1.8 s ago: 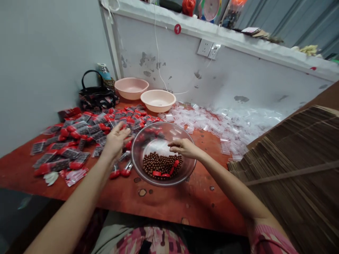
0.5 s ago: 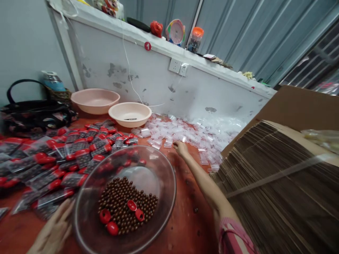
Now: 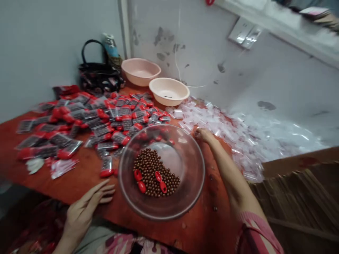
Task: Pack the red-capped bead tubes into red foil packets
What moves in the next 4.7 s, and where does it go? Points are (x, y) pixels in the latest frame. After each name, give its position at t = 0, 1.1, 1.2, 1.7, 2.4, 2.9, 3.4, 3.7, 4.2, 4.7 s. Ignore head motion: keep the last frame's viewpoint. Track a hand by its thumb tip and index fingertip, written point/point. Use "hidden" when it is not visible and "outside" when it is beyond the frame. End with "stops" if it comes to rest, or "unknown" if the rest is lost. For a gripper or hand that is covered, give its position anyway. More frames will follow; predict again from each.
clear bead tube: (195, 132) (137, 166) (137, 169) (147, 166) (149, 157) (159, 156) (153, 154) (148, 156) (146, 160) (150, 162)
red plastic cap: (160, 182) (160, 182) (160, 182) (160, 182) (160, 182) (160, 182) (160, 182) (160, 182) (159, 172) (164, 164)
left hand: (99, 191)/(106, 183) (123, 192)/(117, 166) (120, 189)/(110, 164) (145, 171)/(151, 158) (148, 162)/(150, 152) (157, 158)/(159, 152) (155, 161)/(156, 153) (148, 159)/(153, 149) (146, 160)/(151, 152) (150, 163)/(154, 155)
right hand: (195, 135)/(196, 133) (139, 174)/(136, 162) (140, 175)/(138, 161) (151, 177)/(148, 159) (163, 181)/(163, 168) (189, 156)/(186, 154) (166, 178)/(165, 177) (164, 178)/(163, 177) (161, 174)/(159, 170) (165, 163)/(165, 154)

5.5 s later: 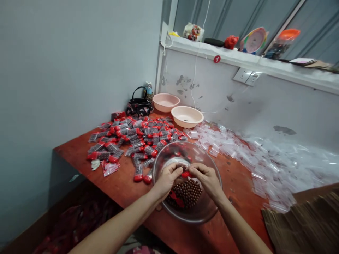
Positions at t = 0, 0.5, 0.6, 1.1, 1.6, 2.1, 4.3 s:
red plastic cap: (185, 174) (183, 171) (184, 171) (189, 163) (186, 168) (187, 168) hidden
left hand: (184, 167)/(186, 166) (179, 164)/(181, 160) (180, 165)/(182, 161) (182, 168)/(184, 162) (180, 170)/(183, 166) (182, 171)/(185, 164) (140, 196)/(143, 183)
right hand: (191, 169)/(189, 170) (185, 169)/(185, 162) (186, 168)/(186, 162) (193, 169)/(190, 159) (193, 174)/(185, 163) (195, 176)/(189, 163) (213, 154)/(214, 152)

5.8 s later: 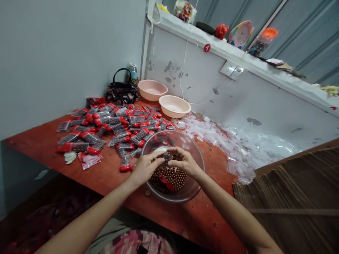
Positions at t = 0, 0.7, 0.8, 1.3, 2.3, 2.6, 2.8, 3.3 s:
clear bead tube: (167, 157) (170, 162) (171, 163) (164, 154) (167, 162) (168, 165) (168, 163) (179, 173)
red plastic cap: (166, 183) (166, 183) (166, 183) (167, 182) (171, 161) (172, 165) (171, 163) (180, 174)
left hand: (164, 158)/(168, 152) (170, 165)/(171, 158) (170, 164)/(171, 158) (167, 154)/(167, 150) (168, 163)/(173, 159) (169, 168)/(175, 162) (169, 164)/(173, 159) (178, 175)/(181, 169)
right hand: (170, 164)/(168, 151) (175, 166)/(175, 163) (176, 165)/(176, 164) (169, 177)/(170, 173) (174, 166)/(174, 163) (175, 169)/(174, 168) (175, 168)/(174, 161) (193, 173)/(186, 167)

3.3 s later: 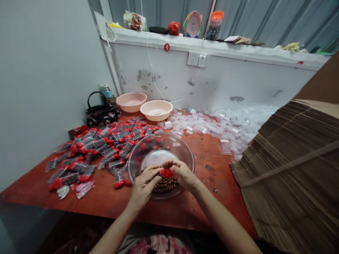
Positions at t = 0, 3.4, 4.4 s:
left hand: (160, 175)/(163, 169) (25, 240)/(43, 227) (77, 188)/(77, 191)
right hand: (170, 169)/(165, 166) (192, 155)/(194, 153) (191, 155)/(193, 154)

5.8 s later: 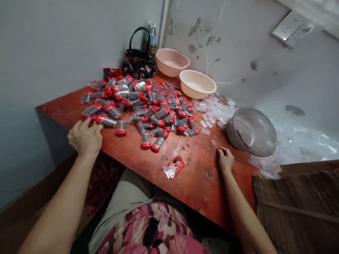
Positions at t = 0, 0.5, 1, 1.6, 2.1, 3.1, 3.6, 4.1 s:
stack of red foil packets: (174, 167) (165, 166) stops
red foil packet: hidden hidden hidden (161, 164) (152, 166) (144, 175) (138, 176) (123, 189)
red-capped bead tube: hidden hidden hidden hidden (156, 139) (191, 147) (150, 185) hidden
left hand: (100, 126)/(93, 120) (160, 168)/(165, 158) (163, 166)/(167, 160) (162, 166)/(165, 168) (152, 168)/(150, 175) (144, 171)/(147, 177) (134, 181)/(142, 184) (120, 190)/(130, 188)
right hand: (221, 149)/(219, 147) (170, 174)/(169, 157) (178, 158)/(176, 150) (166, 161)/(166, 151) (163, 138)/(155, 134) (187, 150)/(188, 142) (139, 183)/(145, 172) unknown

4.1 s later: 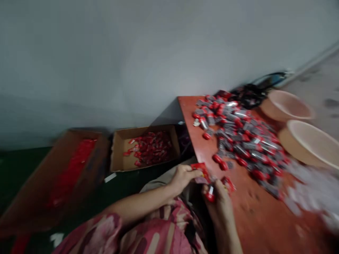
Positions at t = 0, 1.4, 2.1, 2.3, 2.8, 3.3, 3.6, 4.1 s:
red foil packet: (201, 173) (207, 176) (202, 169) (205, 166) (207, 164) (212, 163) stops
red-capped bead tube: hidden (215, 192) (218, 193) (231, 189) (223, 184) (220, 181) (218, 180) (217, 180)
left hand: (203, 173)/(202, 177) (191, 177)/(190, 180) (206, 169)/(204, 170) (206, 167)/(205, 167) (208, 165)/(209, 164) (217, 168)/(214, 165) (220, 171)/(216, 169) (221, 171)/(219, 171)

